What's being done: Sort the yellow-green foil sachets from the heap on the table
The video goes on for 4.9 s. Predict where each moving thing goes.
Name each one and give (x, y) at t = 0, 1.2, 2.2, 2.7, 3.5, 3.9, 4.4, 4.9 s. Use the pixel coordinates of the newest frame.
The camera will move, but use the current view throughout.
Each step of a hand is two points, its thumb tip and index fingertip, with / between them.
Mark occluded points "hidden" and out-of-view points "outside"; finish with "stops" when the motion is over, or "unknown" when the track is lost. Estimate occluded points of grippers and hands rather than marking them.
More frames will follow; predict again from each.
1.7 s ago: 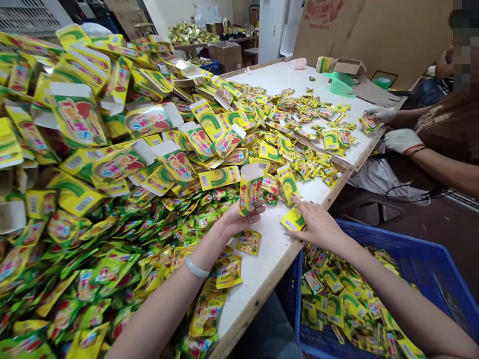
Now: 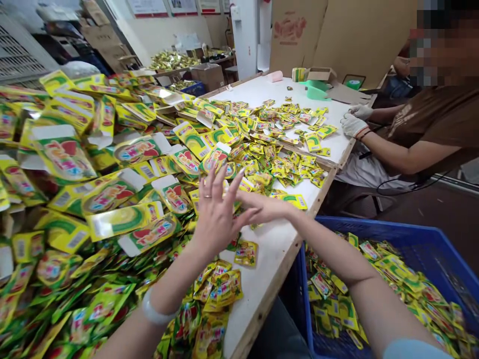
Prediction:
yellow-green foil sachets: hidden hidden (251, 266) outside outside outside outside hidden
left hand: (255, 213)/(247, 178) (90, 309)/(143, 279) outside/(167, 357) outside outside outside outside outside
right hand: (234, 212)/(230, 195) (196, 277)/(209, 256) (245, 283)/(243, 271) outside outside outside outside outside

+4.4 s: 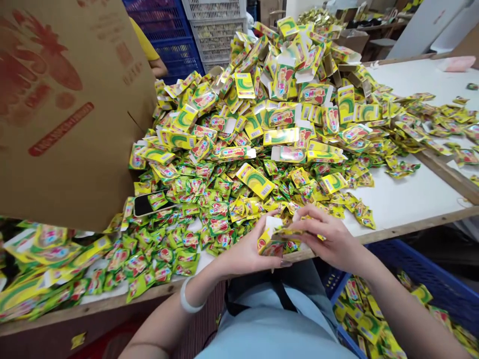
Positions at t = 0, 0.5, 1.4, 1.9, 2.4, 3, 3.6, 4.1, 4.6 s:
yellow open carton: (269, 235) (280, 254) (290, 264) hidden hidden hidden hidden hidden hidden
yellow carton with green arc: (256, 181) (256, 181) (256, 181) (256, 181) (256, 181) (256, 181) (263, 176) (259, 174) (270, 228)
yellow-green foil sachets: hidden hidden hidden hidden (359, 208) (263, 228) (289, 217) (307, 206) (290, 217)
left hand: (288, 263)/(280, 213) (291, 270)/(287, 211) (305, 288)/(294, 229) (252, 224)/(256, 218) (243, 244)/(243, 232) (242, 224)/(247, 221) (268, 186)/(251, 161) (259, 186)/(261, 175) (291, 257)/(286, 238)
right hand: (298, 232)/(284, 234) (306, 252)/(288, 250) (298, 277)/(293, 279) (413, 171)/(428, 163) (356, 211)/(358, 202) (267, 231)/(275, 224) (291, 223)/(287, 217) (307, 208)/(308, 204) (284, 222)/(281, 223)

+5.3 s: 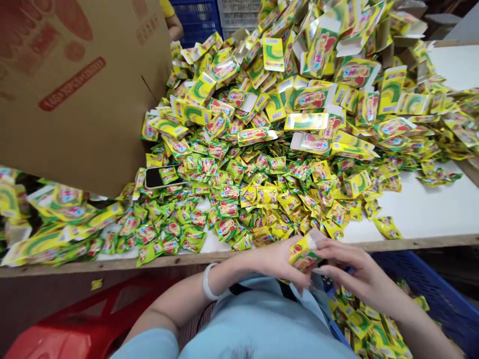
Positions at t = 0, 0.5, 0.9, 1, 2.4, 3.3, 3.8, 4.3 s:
yellow open carton: (256, 136) (256, 136) (256, 136) (256, 136) (257, 136) (287, 213) (304, 225) hidden
yellow-green foil sachets: hidden hidden (277, 208) (283, 202) (324, 187) (308, 207) hidden hidden
left hand: (327, 301)/(319, 272) (230, 201)/(219, 194) (229, 194)/(228, 192) (234, 194)/(232, 187) (254, 146)/(252, 136) (300, 239)/(305, 204) (299, 204)/(316, 212) (251, 208)/(254, 205)
right hand: (322, 259)/(309, 257) (289, 220)/(297, 214) (282, 208)/(283, 213) (285, 204)/(285, 209) (321, 195)/(320, 189) (311, 213)/(304, 209) (334, 218)/(326, 221) (384, 190)/(388, 189)

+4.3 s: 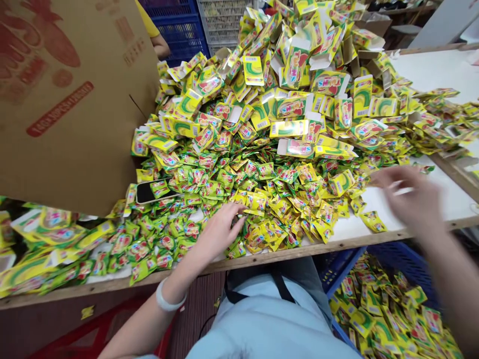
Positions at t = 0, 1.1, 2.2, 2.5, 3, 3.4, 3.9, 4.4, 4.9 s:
yellow open carton: (296, 149) (296, 149) (289, 182) (255, 191) (282, 225) (297, 240) (371, 200) (455, 154) (455, 154)
yellow-green foil sachets: hidden (279, 211) (319, 205) (310, 218) (301, 216) hidden hidden hidden hidden
yellow-green foil sachets: hidden hidden hidden hidden hidden hidden hidden (299, 168) (282, 204)
left hand: (243, 216)/(246, 212) (276, 209)/(271, 221) (289, 211)/(299, 186) (280, 203)/(282, 194) (298, 243)/(299, 226) (306, 259)/(307, 229) (277, 172)/(285, 167) (266, 206)/(263, 204) (284, 206)/(285, 210)
right hand: (361, 189)/(365, 188) (288, 208)/(295, 195) (315, 212)/(307, 203) (312, 223)/(306, 213) (303, 223)/(297, 228) (316, 238)/(309, 245) unknown

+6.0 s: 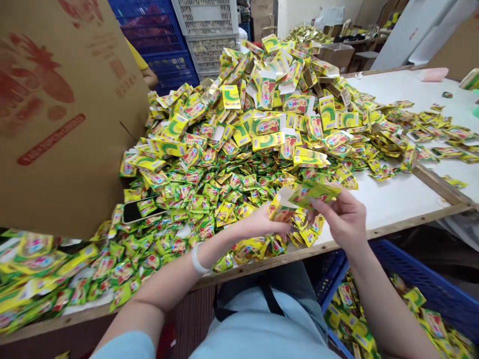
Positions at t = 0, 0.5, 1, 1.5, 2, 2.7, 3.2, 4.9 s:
yellow open carton: (281, 206) (273, 233) (284, 240) (300, 230) hidden hidden hidden hidden
yellow carton with green arc: (268, 141) (268, 141) (268, 141) (268, 141) (268, 141) (268, 141) (276, 137) (275, 219)
yellow-green foil sachets: (314, 192) (290, 228) hidden hidden hidden hidden hidden hidden
yellow-green foil sachets: hidden hidden hidden hidden hidden (283, 187) (318, 191) hidden
left hand: (296, 231)/(291, 223) (287, 260)/(290, 235) (293, 270)/(299, 240) (311, 260)/(313, 224) (280, 188)/(273, 189) (282, 190)/(283, 194) (277, 153)/(277, 135) unknown
right hand: (314, 202)/(316, 198) (299, 234)/(285, 231) (302, 238)/(296, 245) (310, 241)/(305, 236) (305, 184)/(305, 170) (288, 190)/(293, 190) (314, 191)/(312, 188) (284, 229)/(280, 226)

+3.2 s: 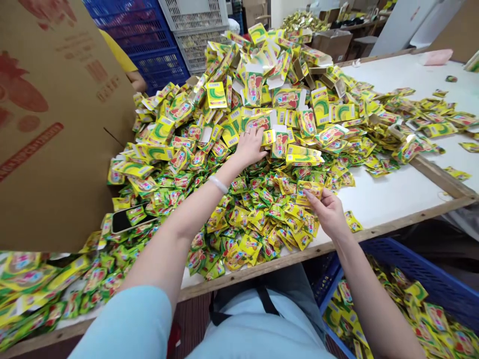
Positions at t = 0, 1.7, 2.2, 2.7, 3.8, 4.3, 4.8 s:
yellow carton with green arc: (265, 138) (261, 230) (271, 230) hidden hidden hidden hidden
yellow-green foil sachets: hidden hidden hidden hidden (287, 202) (278, 207) (296, 197)
right hand: (305, 195)/(304, 190) (273, 238)/(269, 235) (277, 241)/(273, 246) (329, 176)/(335, 164) (294, 200)/(295, 204) (283, 203)/(289, 208) (304, 194)/(305, 198)

